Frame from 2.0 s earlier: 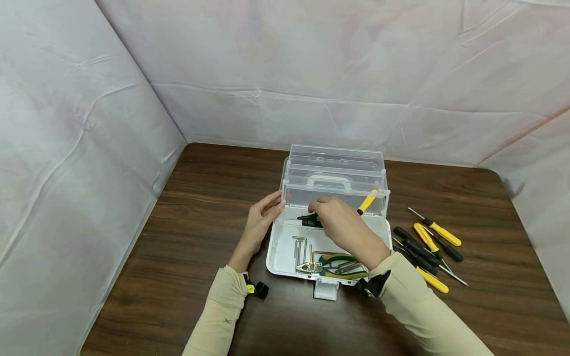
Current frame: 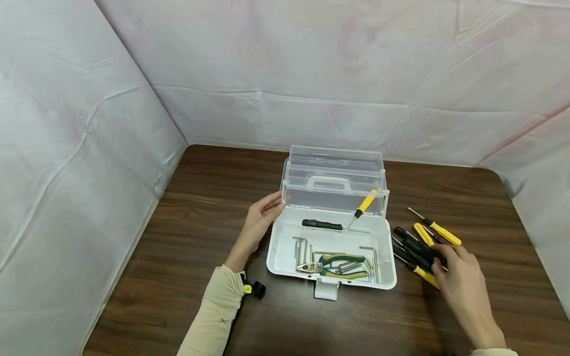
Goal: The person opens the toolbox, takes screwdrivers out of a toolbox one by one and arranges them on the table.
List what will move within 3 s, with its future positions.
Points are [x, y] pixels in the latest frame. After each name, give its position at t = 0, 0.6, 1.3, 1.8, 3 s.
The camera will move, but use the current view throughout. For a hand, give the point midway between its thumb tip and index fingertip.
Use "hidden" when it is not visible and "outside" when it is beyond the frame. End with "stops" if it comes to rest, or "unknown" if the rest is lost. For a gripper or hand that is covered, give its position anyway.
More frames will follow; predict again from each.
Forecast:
right hand: [437, 257] [441, 258] [441, 258] [440, 250] [369, 213]

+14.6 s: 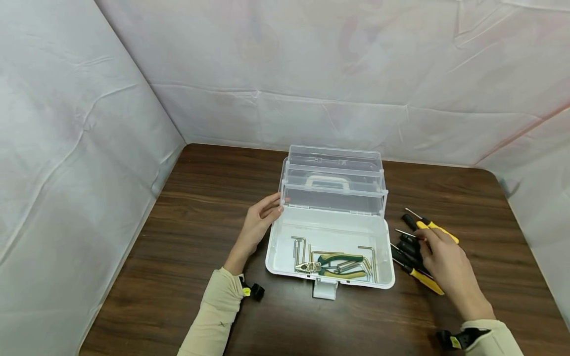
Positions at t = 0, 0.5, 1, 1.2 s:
left hand: [281, 202] [281, 202] [271, 192] [271, 188]
right hand: [419, 241] [400, 218] [387, 202] [385, 199]

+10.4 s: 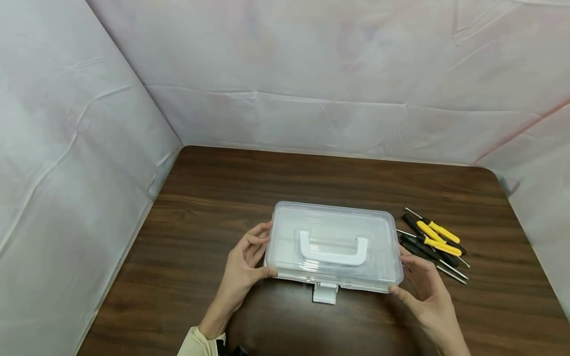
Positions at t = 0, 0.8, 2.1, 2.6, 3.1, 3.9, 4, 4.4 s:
right hand: [398, 276] [397, 277] [376, 305] [337, 300] [332, 306] [336, 293] [336, 292] [336, 288]

